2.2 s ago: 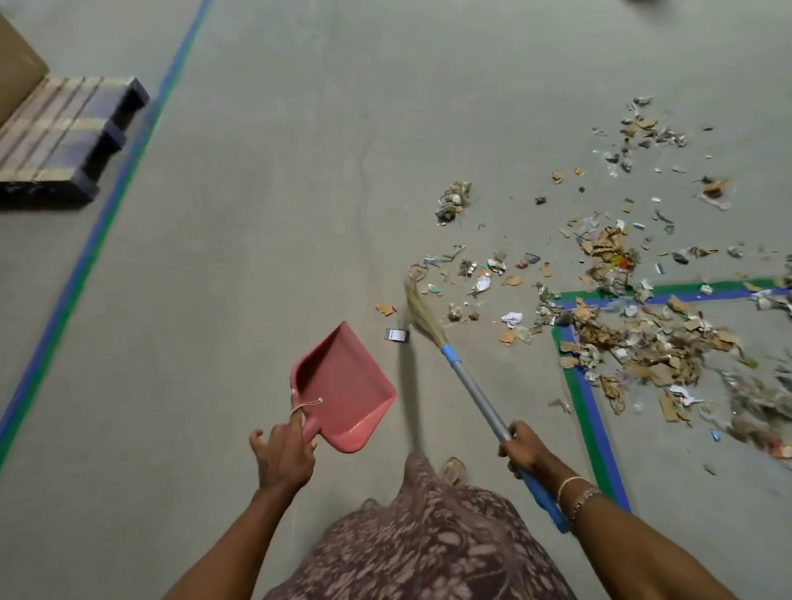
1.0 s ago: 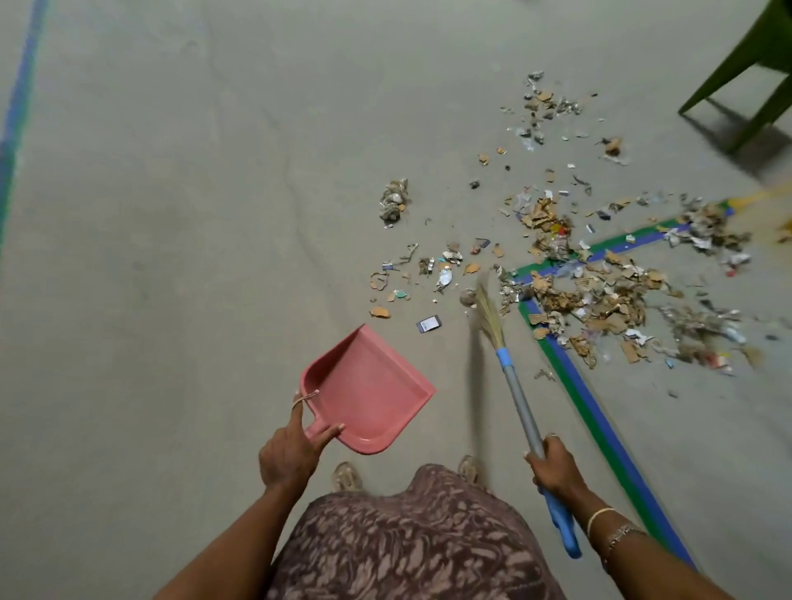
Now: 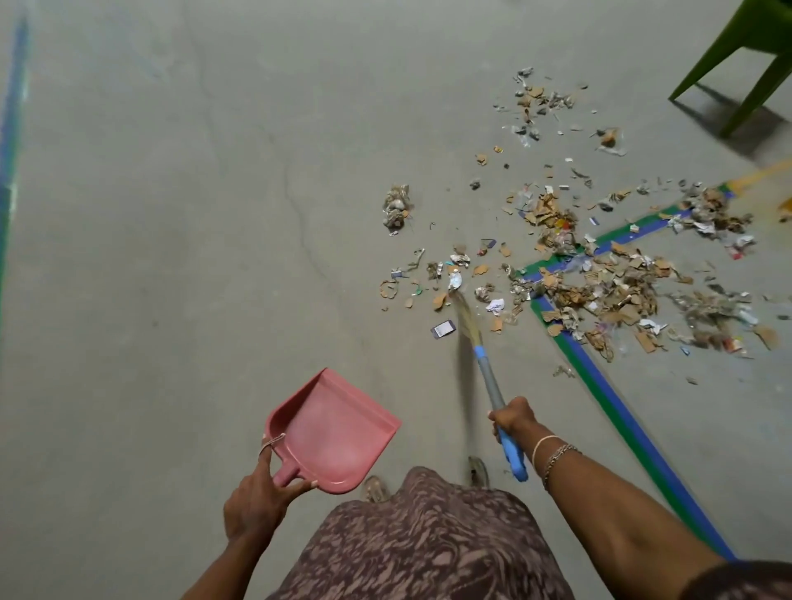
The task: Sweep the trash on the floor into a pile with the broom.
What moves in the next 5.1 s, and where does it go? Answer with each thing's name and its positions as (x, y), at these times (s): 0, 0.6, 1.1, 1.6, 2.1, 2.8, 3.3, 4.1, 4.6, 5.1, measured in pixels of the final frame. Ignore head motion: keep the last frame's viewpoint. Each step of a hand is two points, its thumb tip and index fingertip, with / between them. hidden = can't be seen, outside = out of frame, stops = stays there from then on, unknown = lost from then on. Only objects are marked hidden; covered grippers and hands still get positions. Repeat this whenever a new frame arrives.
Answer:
pink plastic dustpan: (330, 432) (419, 388) (500, 394) (575, 457) (689, 503) (784, 465) (750, 444) (620, 446) (563, 381) (539, 338)
grass broom with blue and grey handle: (488, 375) (552, 358) (586, 367) (692, 385) (779, 423) outside outside (740, 371) (635, 355) (666, 301)
cardboard and paper trash scraps: (601, 282) (601, 282) (601, 282) (601, 282) (601, 282) (601, 282) (659, 285) (635, 279) (635, 279) (644, 270)
left hand: (320, 479)/(267, 439) (423, 428)/(367, 393) (513, 439)/(451, 408) (602, 512)/(533, 490) (729, 563)/(649, 541) outside/(754, 503) outside/(723, 486) (643, 501)/(567, 467) (578, 428)/(509, 395) (552, 372)/(491, 349)
right hand: (491, 424)/(503, 425) (577, 406)/(589, 402) (609, 405)/(621, 397) (720, 428)/(734, 424) outside outside outside (749, 400)/(756, 405) (659, 380)/(666, 378) (657, 329)/(668, 333)

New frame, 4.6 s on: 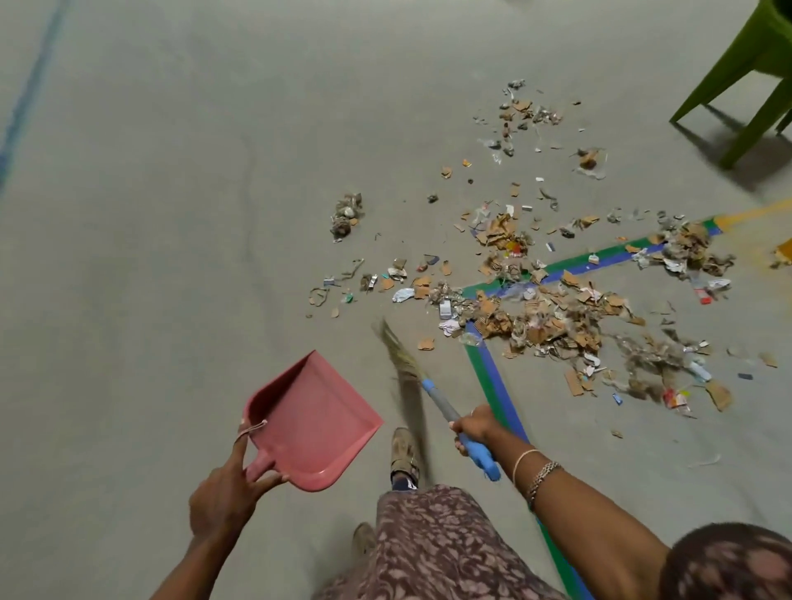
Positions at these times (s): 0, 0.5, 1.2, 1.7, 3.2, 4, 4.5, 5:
pink plastic dustpan: (311, 422) (307, 371) (208, 360) (140, 341) (197, 244) (232, 216) (221, 221) (204, 200)
grass broom with blue and grey handle: (441, 402) (470, 349) (310, 309) (299, 327) (365, 265) (314, 279) (377, 276) (321, 209)
cardboard and paper trash scraps: (544, 309) (552, 306) (540, 306) (540, 306) (540, 306) (540, 306) (446, 223) (537, 304)
left hand: (291, 475)/(242, 429) (291, 411)/(245, 377) (190, 400)/(141, 371) (114, 375)/(78, 349) (167, 264)/(146, 235) (204, 232)/(190, 205) (192, 234)/(179, 211) (177, 216)/(164, 188)
right hand: (457, 433)/(464, 432) (454, 377)/(460, 384) (315, 341)/(324, 339) (298, 355)/(304, 357) (348, 291)/(357, 292) (313, 310)/(324, 310) (354, 300)/(356, 305) (305, 238)/(310, 247)

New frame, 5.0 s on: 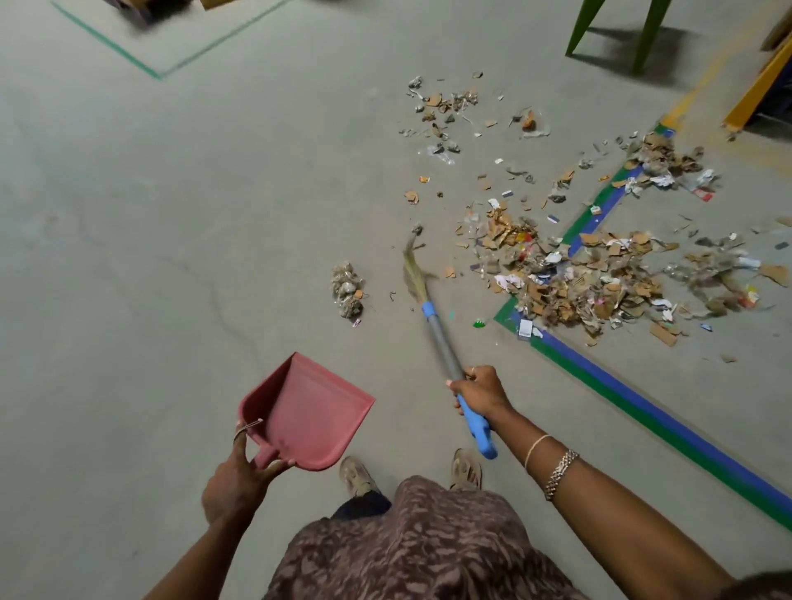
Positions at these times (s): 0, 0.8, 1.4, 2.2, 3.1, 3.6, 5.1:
pink plastic dustpan: (304, 412) (229, 370) (220, 332) (220, 271) (250, 238) (233, 240) (203, 308)
grass broom with blue and grey handle: (442, 341) (378, 320) (359, 286) (345, 255) (390, 228) (383, 215) (379, 310)
cardboard and paper trash scraps: (584, 280) (584, 280) (584, 280) (584, 280) (584, 280) (584, 280) (455, 238)
left hand: (296, 457)/(246, 427) (204, 403)/(182, 362) (200, 364)/(179, 333) (199, 295)/(170, 267) (226, 259)/(214, 226) (210, 263)/(183, 233) (176, 333)/(164, 304)
right hand: (450, 386)/(459, 392) (362, 351)/(378, 351) (353, 322)/(361, 320) (349, 286)/(351, 286) (378, 264)/(385, 260) (375, 243)/(378, 244) (360, 346)/(364, 349)

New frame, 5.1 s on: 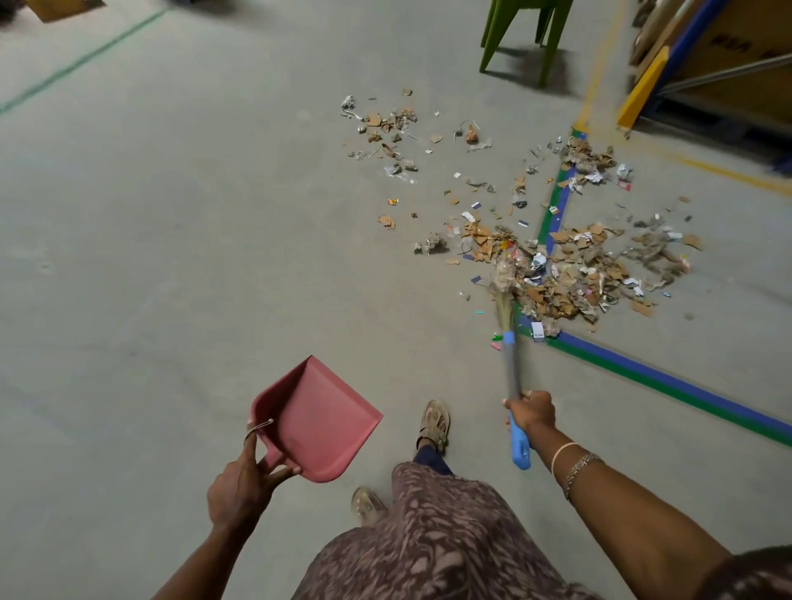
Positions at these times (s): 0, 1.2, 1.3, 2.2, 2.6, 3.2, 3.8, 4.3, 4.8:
pink plastic dustpan: (314, 419) (342, 412) (350, 398) (341, 276) (318, 219) (298, 174) (306, 135) (335, 117) (341, 120)
grass broom with blue and grey handle: (511, 364) (578, 390) (573, 369) (417, 258) (413, 218) (406, 162) (408, 167) (457, 154) (420, 176)
cardboard and paper trash scraps: (567, 272) (582, 274) (585, 267) (567, 209) (563, 251) (561, 277) stops
left hand: (302, 466)/(254, 429) (330, 454)/(289, 409) (338, 437)/(297, 393) (328, 303)/(292, 274) (301, 239)/(273, 214) (285, 192)/(255, 172) (291, 148)/(263, 128) (318, 128)/(297, 103) (322, 129)/(305, 106)
right hand: (505, 408)/(511, 410) (552, 423)/(559, 427) (551, 407)/(554, 408) (430, 285)/(436, 277) unknown

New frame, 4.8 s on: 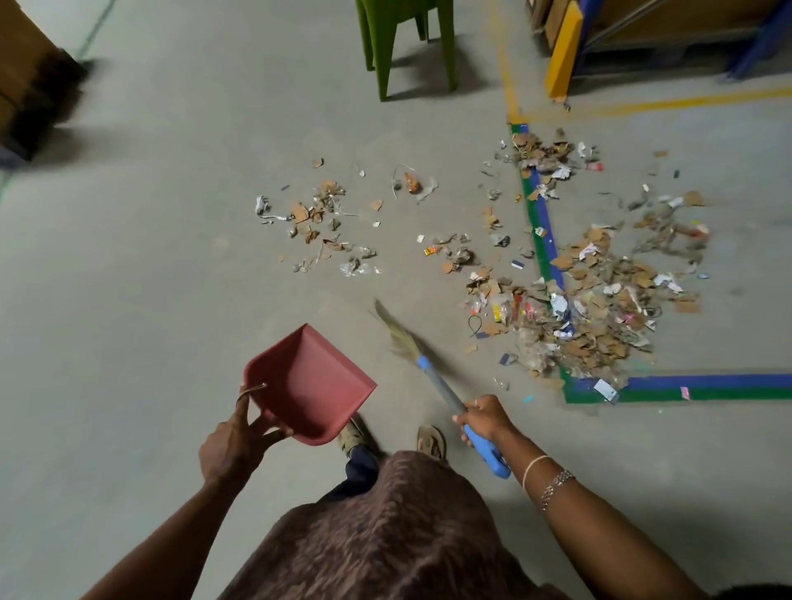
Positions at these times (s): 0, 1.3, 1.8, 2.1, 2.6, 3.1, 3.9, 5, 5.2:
pink plastic dustpan: (307, 385) (153, 382) (115, 355) (130, 326) (133, 268) (153, 243) (98, 216) (70, 175) (80, 167)
grass broom with blue and grey handle: (439, 385) (235, 322) (293, 291) (295, 259) (222, 228) (278, 216) (243, 193) (180, 165) (206, 170)
left hand: (292, 427)/(249, 394) (136, 417)/(106, 394) (98, 388)/(66, 368) (111, 356)/(84, 332) (122, 292)/(89, 280) (137, 264)/(110, 251) (77, 238)/(58, 217) (45, 190)/(29, 173) (53, 180)/(45, 164)
right hand: (460, 424)/(464, 424) (250, 353)/(252, 352) (286, 321)/(292, 323) (279, 290)/(284, 293) (236, 258)/(240, 250) (274, 245)/(275, 244) (224, 221)/(227, 225) (172, 188)/(172, 186) (194, 189)/(194, 191)

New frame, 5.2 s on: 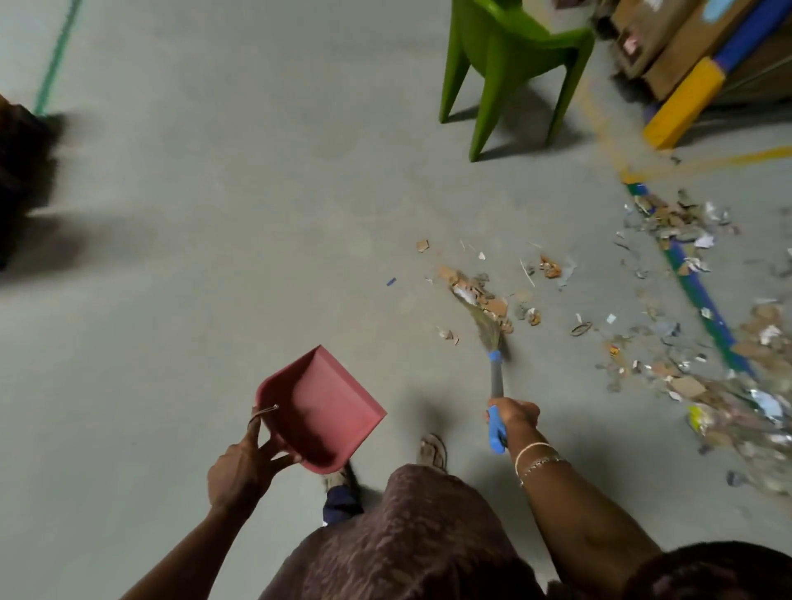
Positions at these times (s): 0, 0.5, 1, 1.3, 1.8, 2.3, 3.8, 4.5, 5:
pink plastic dustpan: (318, 409) (291, 378) (282, 383) (312, 389) (394, 365) (362, 324) (383, 239) (425, 292) (487, 315)
grass broom with blue and grey handle: (496, 375) (519, 391) (419, 408) (488, 398) (619, 379) (468, 301) (507, 236) (573, 316) (734, 372)
cardboard and paper trash scraps: (736, 390) (736, 390) (736, 390) (736, 390) (736, 390) (736, 390) (736, 390) (736, 390) outside
left hand: (300, 454)/(258, 413) (262, 411)/(239, 365) (257, 419)/(228, 376) (289, 427)/(258, 381) (370, 401)/(335, 350) (344, 359)/(307, 319) (366, 264)/(337, 231) (422, 324)/(367, 302) (484, 351)/(428, 318)
right hand: (487, 408)/(489, 411) (481, 424)/(481, 430) (424, 460)/(430, 450) unknown

